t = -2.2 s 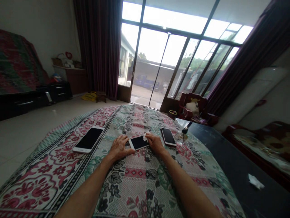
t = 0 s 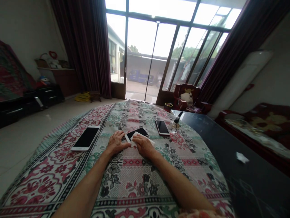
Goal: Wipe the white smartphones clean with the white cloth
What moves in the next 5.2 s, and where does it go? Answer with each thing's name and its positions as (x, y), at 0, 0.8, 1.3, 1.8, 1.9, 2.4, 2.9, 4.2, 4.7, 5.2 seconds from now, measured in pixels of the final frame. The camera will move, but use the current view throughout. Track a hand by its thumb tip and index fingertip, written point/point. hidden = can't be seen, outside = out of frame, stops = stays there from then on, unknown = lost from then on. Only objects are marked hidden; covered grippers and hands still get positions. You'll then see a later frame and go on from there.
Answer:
white wiping cloth: (137, 139) (134, 136) (134, 137) (130, 136) (130, 136) (136, 139) (135, 132) (141, 131) (133, 133) (137, 133)
right hand: (136, 143)/(131, 143) (133, 141)/(128, 143) (134, 142)/(128, 143) (129, 137)/(125, 138) (130, 139)/(126, 139) (136, 144)/(131, 144) (134, 133)/(130, 134) (143, 133)/(138, 131) (132, 137)/(128, 137) (136, 134)/(131, 132)

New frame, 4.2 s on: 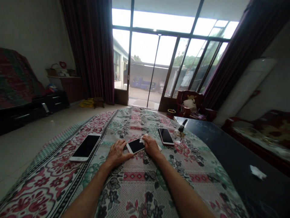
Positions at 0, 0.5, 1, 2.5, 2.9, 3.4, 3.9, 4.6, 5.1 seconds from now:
white wiping cloth: (144, 140) (135, 142) (139, 142) (143, 139) (147, 144) (143, 139) (144, 140) (145, 146) (134, 151)
right hand: (146, 142)/(140, 140) (134, 146)/(129, 146) (138, 143)/(132, 141) (146, 140)/(141, 137) (151, 147)/(145, 142) (147, 140)/(141, 137) (147, 142)/(141, 138) (147, 149)/(142, 144) (134, 158)/(129, 153)

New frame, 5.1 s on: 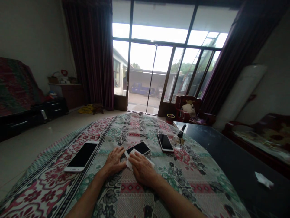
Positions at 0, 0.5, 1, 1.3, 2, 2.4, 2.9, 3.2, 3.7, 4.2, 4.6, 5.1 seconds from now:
white wiping cloth: (132, 159) (144, 151) (134, 156) (133, 156) (135, 152) (132, 148) (141, 146) (141, 146) (139, 151) (132, 151) (139, 144) (139, 148)
right hand: (132, 167)/(127, 162) (147, 153)/(143, 148) (136, 164)/(131, 157) (136, 161)/(131, 156) (135, 158)/(132, 152) (132, 152)/(128, 149) (143, 146)/(140, 144) (143, 147)/(140, 143) (140, 155)/(137, 149) (134, 155)/(130, 151) (141, 143)/(138, 143) (141, 152)/(139, 146)

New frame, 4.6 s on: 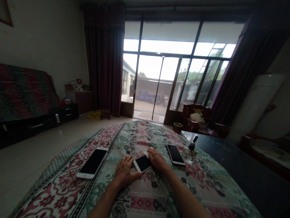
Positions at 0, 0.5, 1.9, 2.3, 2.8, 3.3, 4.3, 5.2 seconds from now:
white wiping cloth: (148, 154) (148, 158) (139, 164) (138, 168) (134, 162) (140, 167) (143, 157) (149, 154)
right hand: (149, 153)/(146, 152) (150, 163)/(147, 156) (142, 170)/(137, 163) (141, 172)/(135, 168) (137, 164)/(132, 161) (141, 177)/(134, 173) (146, 159)/(142, 155) (151, 154)/(148, 152)

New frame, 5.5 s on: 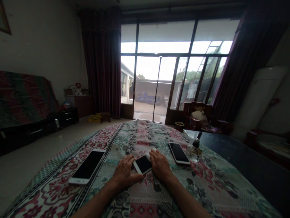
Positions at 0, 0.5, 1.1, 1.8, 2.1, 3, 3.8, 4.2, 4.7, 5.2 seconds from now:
white wiping cloth: (150, 156) (140, 159) (149, 154) (143, 162) (151, 155) (150, 154) (153, 154) (153, 153) (145, 157) (143, 157)
left hand: (141, 177)/(136, 159) (140, 172)/(135, 160) (143, 176)/(135, 164) (142, 174)/(137, 169) (141, 175)/(137, 167) (136, 173)/(140, 167) (138, 173)/(141, 162) (147, 175)/(144, 159) (140, 173)/(142, 160) (142, 172)/(139, 160)
right hand: (151, 156)/(148, 153) (140, 165)/(135, 160) (152, 152)/(149, 151) (148, 163)/(142, 164) (156, 159)/(149, 158) (153, 157)/(148, 157) (156, 156)/(150, 155) (156, 156)/(151, 154) (148, 162)/(142, 161) (147, 163)/(140, 162)

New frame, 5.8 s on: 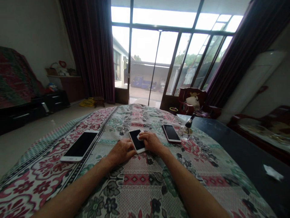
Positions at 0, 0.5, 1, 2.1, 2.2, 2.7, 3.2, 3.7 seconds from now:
small white smartphone: (138, 140) (140, 140) (140, 143) (134, 136) (134, 135) (134, 133) stops
white wiping cloth: (140, 136) (147, 138) (148, 137) (154, 147) (154, 147) (149, 146) stops
left hand: (135, 151)/(134, 153) (138, 150)/(135, 145) (138, 151)/(145, 137) (137, 142)/(138, 132) (137, 141)/(138, 131) (136, 139)/(138, 130) (135, 139)/(136, 129) (134, 137)/(136, 129)
right hand: (144, 140)/(137, 141) (152, 140)/(145, 141) (153, 138)/(147, 138) (151, 136)/(146, 135) (151, 135)/(147, 133) (148, 133)/(144, 130) stops

